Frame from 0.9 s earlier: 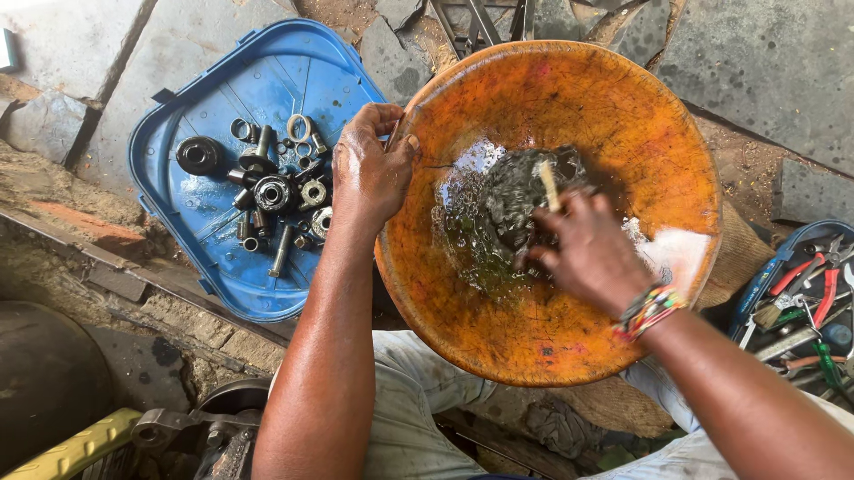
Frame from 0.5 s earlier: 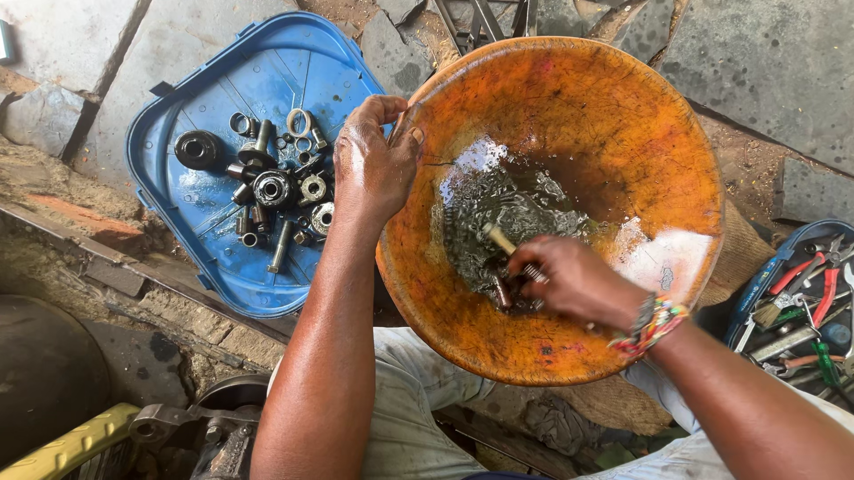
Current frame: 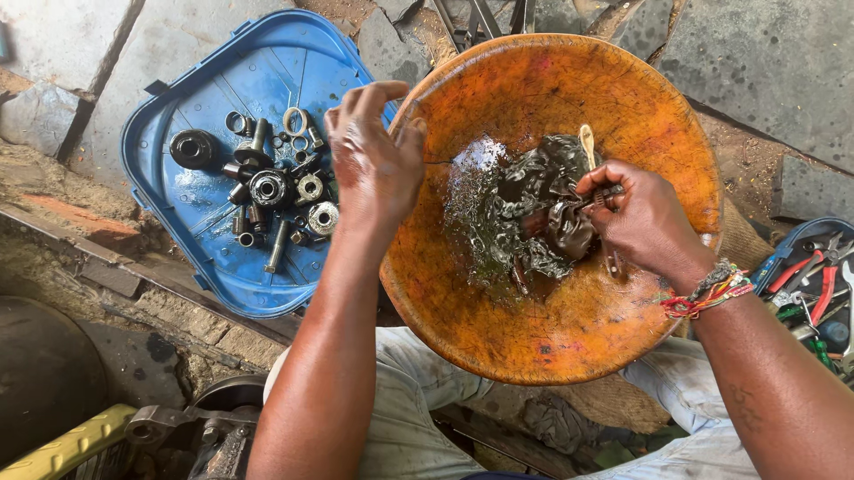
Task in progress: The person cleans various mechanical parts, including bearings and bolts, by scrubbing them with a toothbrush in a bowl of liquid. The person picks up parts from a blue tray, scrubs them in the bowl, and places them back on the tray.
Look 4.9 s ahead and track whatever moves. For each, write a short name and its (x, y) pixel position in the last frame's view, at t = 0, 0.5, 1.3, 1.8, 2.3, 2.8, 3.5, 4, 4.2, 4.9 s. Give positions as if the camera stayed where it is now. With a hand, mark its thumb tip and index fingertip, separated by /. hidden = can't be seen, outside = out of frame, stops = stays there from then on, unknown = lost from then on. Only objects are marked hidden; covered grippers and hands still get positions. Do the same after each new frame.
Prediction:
dark oily rag: (550, 200) (548, 195) (554, 214) (623, 184) (574, 218) (570, 199) (593, 186) (610, 193) (644, 187) (678, 199)
left hand: (415, 127)/(400, 89) (539, 273)/(535, 227) (510, 246)/(516, 237) (539, 228)/(542, 213) (561, 202)/(539, 173) (553, 211)/(548, 187) (489, 230)/(501, 216) (482, 229)/(468, 190) (447, 252)/(427, 227) (634, 231)/(625, 222)
right hand: (586, 214)/(580, 196) (577, 217)/(578, 185) (565, 230)/(558, 215) (634, 152)/(616, 154) (576, 182)/(552, 173) (584, 190)/(564, 182) (611, 174)/(605, 208) (593, 158)/(573, 170) (643, 147)/(601, 155) (661, 185)/(618, 168)

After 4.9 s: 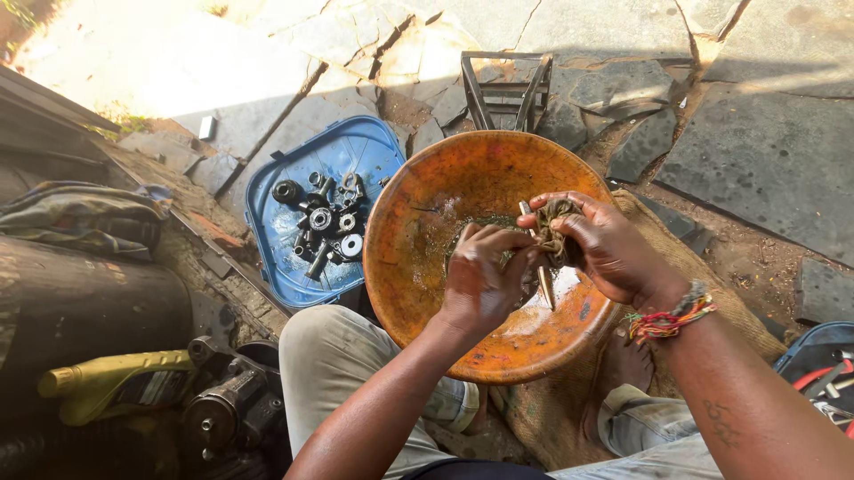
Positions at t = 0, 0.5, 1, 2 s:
orange bowl: (494, 256) (494, 256) (494, 256) (487, 275)
dark oily rag: (555, 227) (561, 256) (567, 269) (579, 296)
left hand: (530, 250)/(528, 244) (507, 243)/(508, 245) (505, 261)/(503, 257) (359, 270)/(341, 252)
right hand: (555, 220)/(533, 209) (559, 263)/(559, 240) (523, 255)/(517, 251) (635, 296)/(618, 295)

